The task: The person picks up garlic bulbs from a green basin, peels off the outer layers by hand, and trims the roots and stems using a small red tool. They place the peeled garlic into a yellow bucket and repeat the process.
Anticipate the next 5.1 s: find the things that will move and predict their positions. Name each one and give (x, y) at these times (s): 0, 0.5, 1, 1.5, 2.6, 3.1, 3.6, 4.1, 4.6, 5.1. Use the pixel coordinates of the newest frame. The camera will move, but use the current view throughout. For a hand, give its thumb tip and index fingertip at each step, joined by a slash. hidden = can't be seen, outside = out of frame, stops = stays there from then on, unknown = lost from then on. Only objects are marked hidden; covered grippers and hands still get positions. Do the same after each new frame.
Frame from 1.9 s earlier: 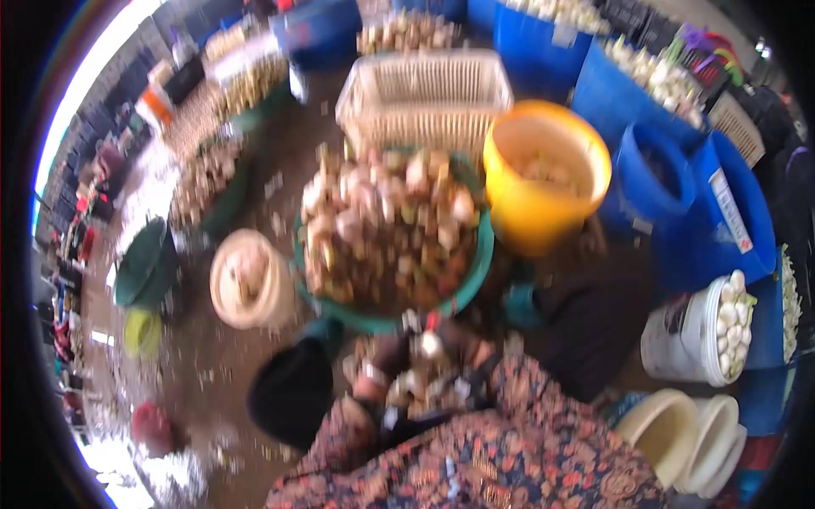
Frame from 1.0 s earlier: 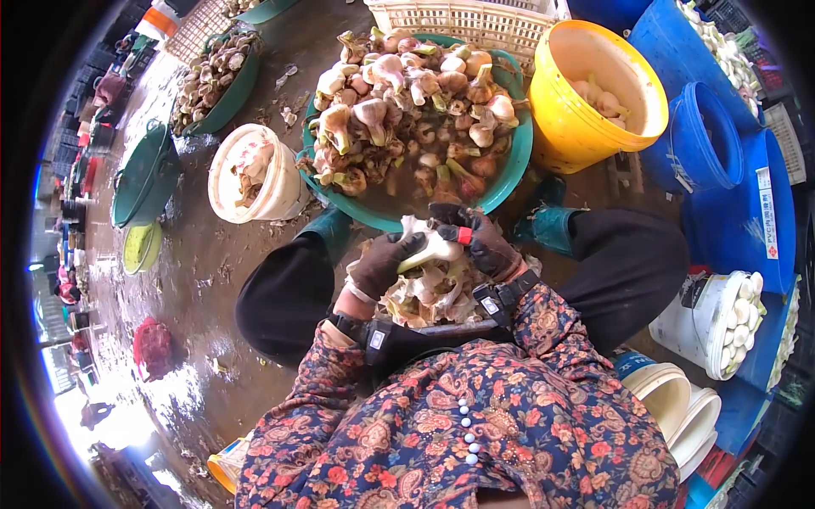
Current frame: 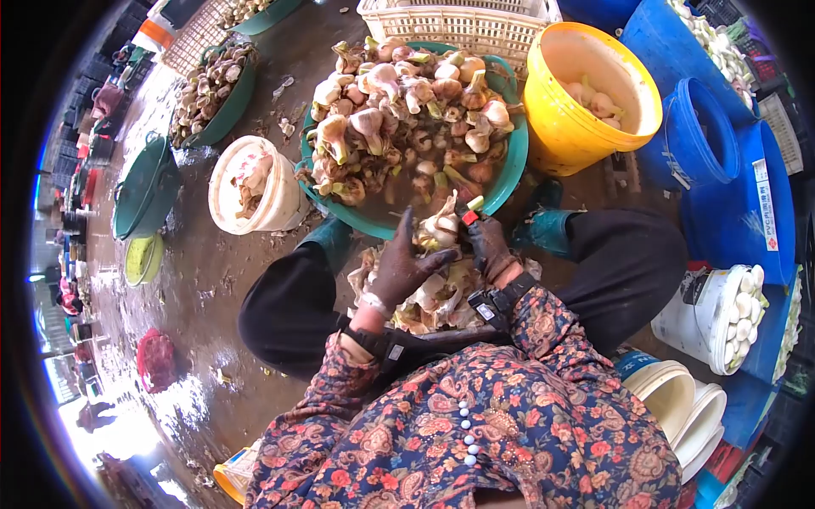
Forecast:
small red-handled knife: (470, 218) (468, 217) (492, 210) (496, 207) (488, 213) (489, 216) (543, 136) (461, 215) (474, 225) (460, 250)
garlic bulb: (441, 229) (447, 233) (465, 210) (471, 226) (470, 233) (464, 232) (509, 4) hidden hidden hidden
garlic bulb: hidden hidden hidden hidden hidden hidden hidden (438, 214) (452, 235) (433, 238)
left hand: (446, 252)/(415, 213) (432, 236)/(420, 227) (433, 218)/(426, 209) (440, 225)/(442, 219) (460, 236)/(456, 224) (434, 255)/(426, 257) (436, 172)/(434, 175) (452, 224)/(443, 206) (455, 244)/(441, 214) (426, 234)/(428, 228)
right hand: (459, 208)/(454, 210) (461, 206)/(458, 215) (467, 224)/(460, 209) (484, 202)/(462, 207) (471, 217)/(466, 218) (481, 210)/(465, 216) (528, 122)/(503, 116) (450, 203)/(451, 206) (465, 212)/(445, 232) (440, 243)/(435, 231)

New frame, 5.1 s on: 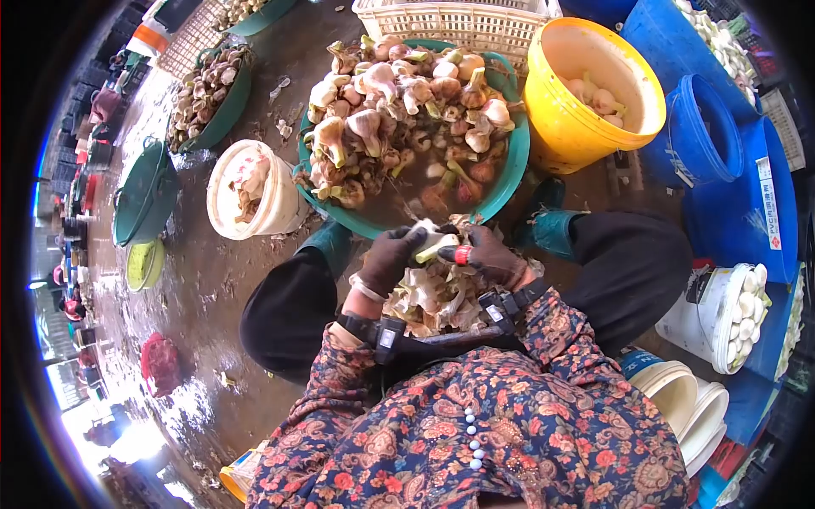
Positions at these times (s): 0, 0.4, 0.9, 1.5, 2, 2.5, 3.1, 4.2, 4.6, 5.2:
small red-handled knife: (461, 256) (459, 236) (482, 217) (484, 222) (480, 223) (498, 176) (475, 211) (451, 262) (500, 209) (497, 212)
garlic bulb: (434, 243) (435, 231) (457, 224) (461, 219) (461, 231) hidden hidden hidden hidden hidden
garlic bulb: hidden hidden hidden hidden hidden hidden (445, 214) (439, 236) (471, 211) (472, 216)
left hand: (427, 239)/(429, 233) (418, 234)/(422, 230) (451, 254)/(433, 241) (427, 243)/(414, 237) (419, 244)/(409, 227) (455, 173)/(438, 165) (457, 240)/(446, 209) (427, 245)/(428, 235) (432, 314)/(430, 298) (428, 278)/(427, 268)
right hand: (441, 249)/(436, 236) (451, 224)/(449, 218) (471, 204)/(459, 218) (473, 222)/(456, 219) (473, 211)/(469, 224) (491, 155)/(484, 175) (464, 201)/(460, 216) (448, 256)/(440, 229) (494, 194)/(471, 199) (489, 201)/(474, 213)

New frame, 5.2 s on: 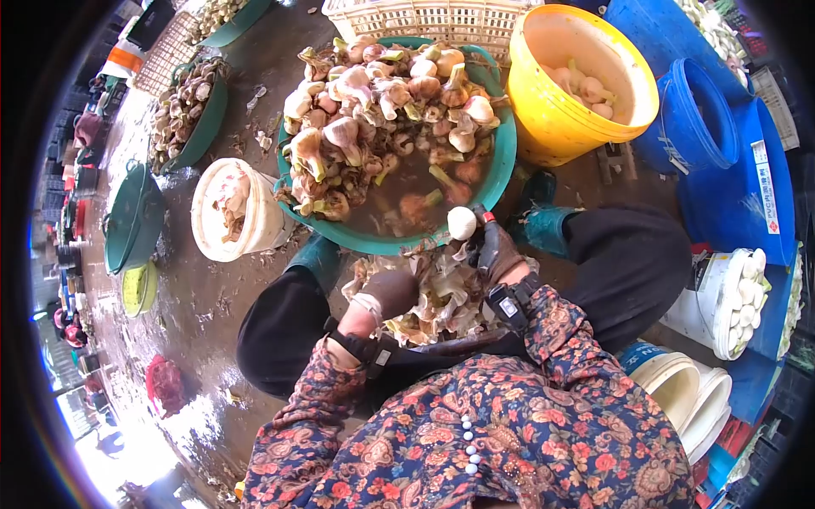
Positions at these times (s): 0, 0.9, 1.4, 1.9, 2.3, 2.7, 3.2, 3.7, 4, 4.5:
small red-handled knife: (486, 216) (447, 220) (454, 251) (473, 238) (455, 250) (443, 286) (489, 215) (590, 173) (493, 202) (460, 239)
garlic bulb: (414, 206) (429, 228) (428, 257) (441, 250) (436, 265) (416, 253) (459, 229) (586, 51) hidden hidden
garlic bulb with long stem: (457, 192) (457, 192) (457, 192) (457, 192) (457, 192) (457, 192) (457, 192) (457, 192) (455, 194) (425, 240)
left hand: (419, 290)/(418, 279) (443, 245)/(426, 208) (449, 278)/(425, 239) (454, 279)/(432, 232) (425, 257)/(424, 247) (390, 242)/(400, 239) (382, 296)/(384, 279) (454, 206)/(444, 213) (471, 208)/(466, 204) (434, 264)/(414, 244)
right hand: (478, 206)/(462, 219) (437, 213)/(446, 222) (441, 241)/(455, 251) (462, 219)/(432, 231) (438, 233)/(431, 253) (431, 284)/(417, 238) (477, 203)/(459, 208) (579, 152)/(532, 142) (486, 197)/(488, 198) (444, 232)/(444, 244)

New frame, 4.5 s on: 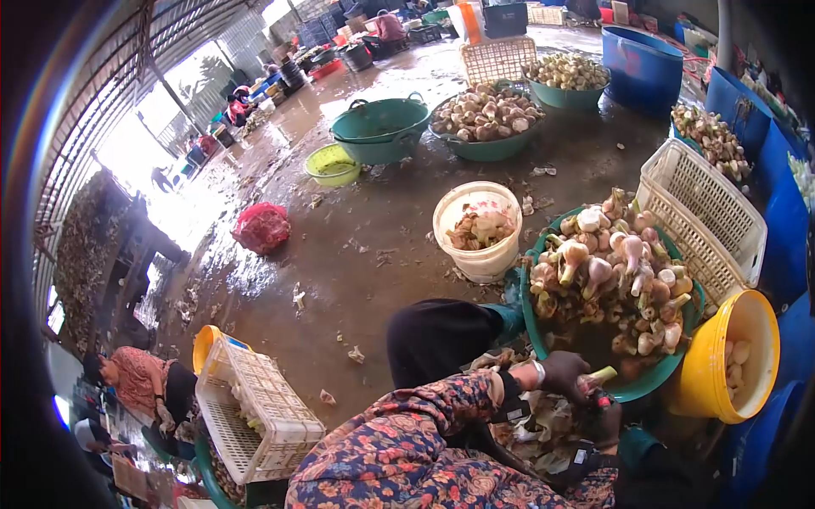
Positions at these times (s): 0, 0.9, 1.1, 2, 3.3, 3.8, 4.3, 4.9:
small red-handled knife: (602, 401) (596, 396) (595, 396) (610, 398) (568, 408) (629, 400) (624, 407) (685, 417)
garlic bulb with long stem: (588, 383) (573, 388) (578, 385) (594, 389) (571, 386) (605, 385) (613, 394) (682, 356)
left hand: (585, 400)/(582, 379) (566, 409)/(586, 400) (582, 400)/(585, 395) (587, 414)/(600, 371) (573, 367)/(574, 369) (561, 398)/(563, 388) (575, 393)/(573, 397) (608, 369)/(613, 341)
right hand: (601, 388)/(590, 395) (579, 392)/(579, 388) (591, 393)/(584, 393) (617, 384)/(597, 379) (568, 400)/(577, 382) (632, 387)/(613, 381) (626, 396)/(609, 383) (689, 399)/(676, 382)

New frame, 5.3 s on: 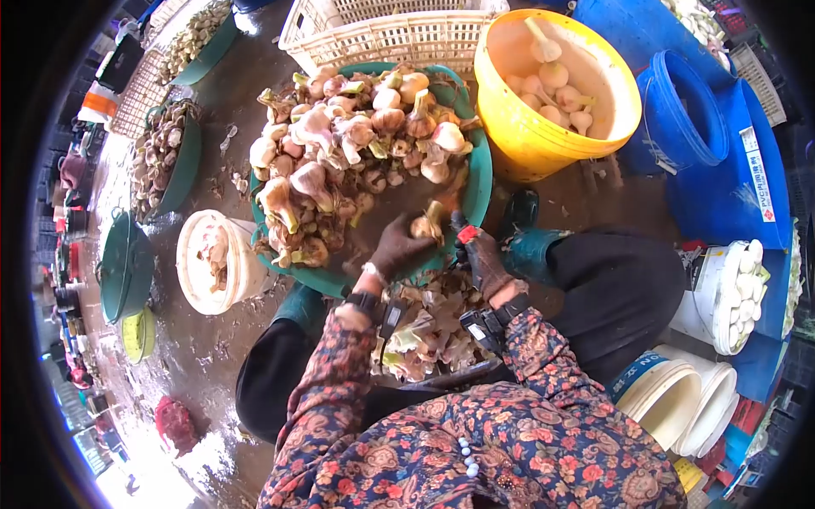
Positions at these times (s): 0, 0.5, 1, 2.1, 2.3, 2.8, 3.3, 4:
small red-handled knife: (467, 234) (452, 265) (432, 296) (434, 277) (434, 281) (432, 290) (458, 257) (445, 274)
garlic bulb: (425, 227) (412, 272) (418, 279) (409, 283) (408, 286) (407, 294) (421, 267) (417, 292)
left hand: (437, 241)/(427, 214) (419, 296)/(415, 263) (406, 286)/(406, 275) (423, 297)/(398, 262) (403, 291)/(390, 268) (402, 302)/(401, 281) (414, 366)/(407, 350) (422, 327)/(412, 322)
right hand: (460, 216)/(451, 231) (435, 251)/(422, 257) (413, 294)/(409, 277) (417, 267)/(423, 277) (416, 273)/(419, 282) (418, 272)/(408, 258) (438, 250)/(432, 241) (428, 268)/(422, 262)

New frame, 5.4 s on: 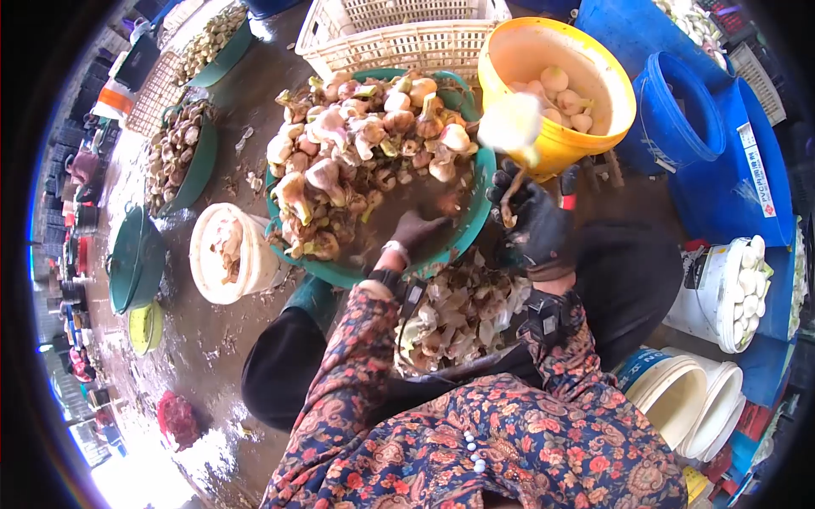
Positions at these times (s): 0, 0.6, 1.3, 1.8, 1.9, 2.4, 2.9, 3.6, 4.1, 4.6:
small red-handled knife: (567, 201) (456, 239) (460, 246) (439, 262) (437, 267) (438, 286) (440, 258) (455, 244) (476, 232) (449, 250)
garlic bulb: (447, 202) (437, 247) (435, 259) (420, 275) (416, 279) (400, 275) (407, 280) (430, 268) (452, 245) (433, 282)
left hand: (450, 219)/(437, 209) (455, 271)/(435, 228) (447, 281)/(416, 245) (418, 283)/(417, 273) (412, 280)/(411, 271) (384, 279)/(385, 260) (372, 271)/(383, 268) (418, 289)/(411, 260) (436, 348)/(431, 342) (432, 315)/(424, 312)
right hand: (554, 176)/(502, 177) (449, 230)/(457, 242) (451, 228)/(419, 244) (416, 268)/(423, 270) (418, 262)/(421, 267) (413, 283)/(400, 252) (425, 258)/(418, 257) (441, 230)/(444, 235) (462, 215)/(448, 230) (438, 239)/(436, 253)

